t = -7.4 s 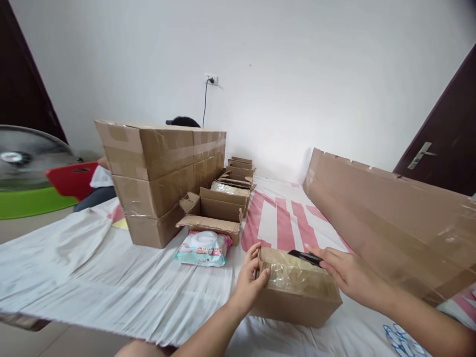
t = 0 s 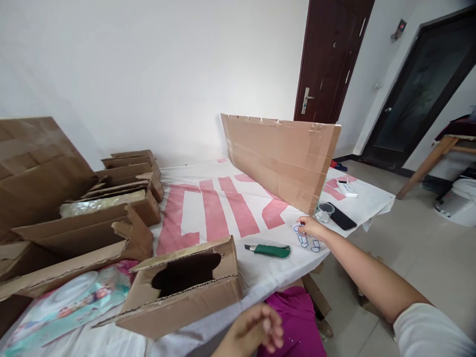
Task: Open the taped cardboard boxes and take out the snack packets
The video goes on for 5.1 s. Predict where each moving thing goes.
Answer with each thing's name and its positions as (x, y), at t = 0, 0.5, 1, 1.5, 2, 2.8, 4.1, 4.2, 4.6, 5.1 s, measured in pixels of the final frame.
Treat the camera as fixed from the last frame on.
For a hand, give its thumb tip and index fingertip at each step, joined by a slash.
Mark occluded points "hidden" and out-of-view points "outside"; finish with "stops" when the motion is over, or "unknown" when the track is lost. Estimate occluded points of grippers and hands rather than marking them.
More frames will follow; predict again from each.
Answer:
bunch of small blue-edged white labels: (306, 238) (271, 264) (267, 262) (265, 264) (266, 268) stops
left hand: (269, 318)/(274, 327) (264, 254)/(270, 249) (257, 252)/(264, 248) (253, 253)/(262, 250) (256, 255)/(263, 253) (256, 256)/(262, 254) (255, 257)/(263, 255) (255, 256)/(263, 255) (255, 257)/(262, 255) (255, 254)/(264, 250)
right hand: (291, 226)/(292, 226) (289, 243)/(278, 238) (303, 246)/(301, 245) (270, 249)/(268, 248) (313, 226)/(314, 224) (318, 227)/(319, 227) (309, 239)/(310, 236) (308, 239)/(308, 236) (300, 238)/(303, 239) (269, 265)/(261, 259)

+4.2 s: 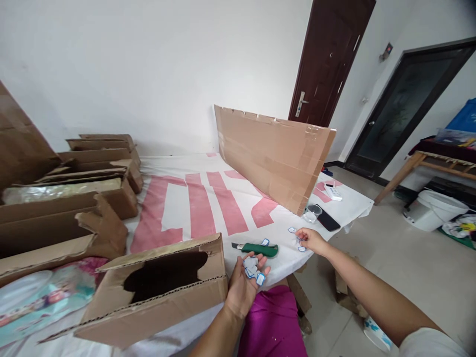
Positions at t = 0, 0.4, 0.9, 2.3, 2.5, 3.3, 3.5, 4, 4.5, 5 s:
right hand: (295, 239)/(295, 236) (288, 238)/(290, 240) (256, 265)/(248, 258) (274, 248)/(278, 248) (264, 252)/(261, 252) (256, 249)/(255, 249) (257, 258)/(247, 257) (291, 229)/(292, 228) (290, 233)/(292, 232) (280, 230)/(283, 230)

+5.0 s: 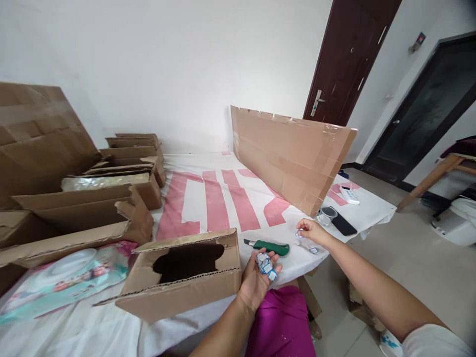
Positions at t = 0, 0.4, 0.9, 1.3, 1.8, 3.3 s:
bunch of small blue-edged white labels: (266, 266) (265, 264) (267, 268) (268, 273) (267, 273) (267, 277)
left hand: (257, 250)/(263, 250) (257, 249)/(264, 245) (260, 252)/(265, 251) (261, 256)/(267, 255) (260, 254)/(268, 253) (260, 259)/(266, 259)
right hand: (293, 230)/(295, 230) (262, 254)/(262, 253) (290, 234)/(293, 235) (297, 240)/(298, 241) (267, 267)/(264, 265) (319, 228)/(320, 230)

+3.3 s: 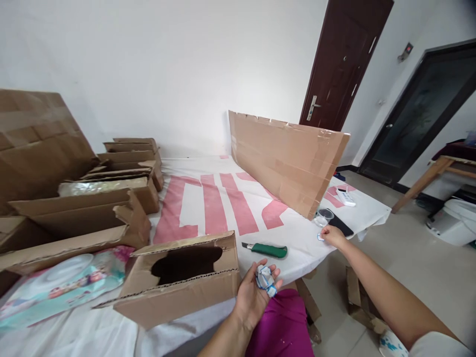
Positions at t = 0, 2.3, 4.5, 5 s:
small cardboard box with notched flaps: (181, 281) (181, 281) hidden outside
green and white packet: hidden (199, 297) (210, 212) (221, 270)
left hand: (258, 262)/(264, 262) outside unknown
right hand: (316, 230)/(318, 232) (270, 265)/(268, 261) (218, 228)/(201, 212) (236, 280)/(224, 264)

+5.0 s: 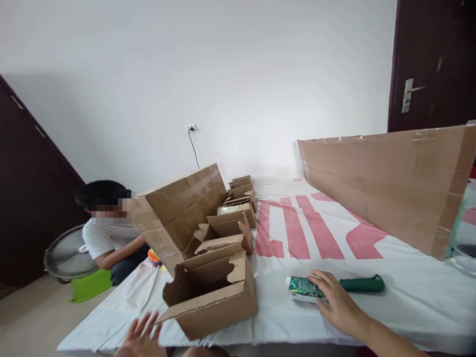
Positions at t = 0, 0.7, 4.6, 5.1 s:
green and white packet: (306, 289) (305, 269) (228, 278) (228, 278)
small taped cardboard box: hidden hidden (155, 282) (146, 290)
left hand: (134, 333)/(149, 315) (295, 274)/(292, 256) (205, 289)/(205, 275) (147, 294)/(142, 293)
right hand: (322, 301)/(308, 280) (324, 277)/(311, 262) unknown

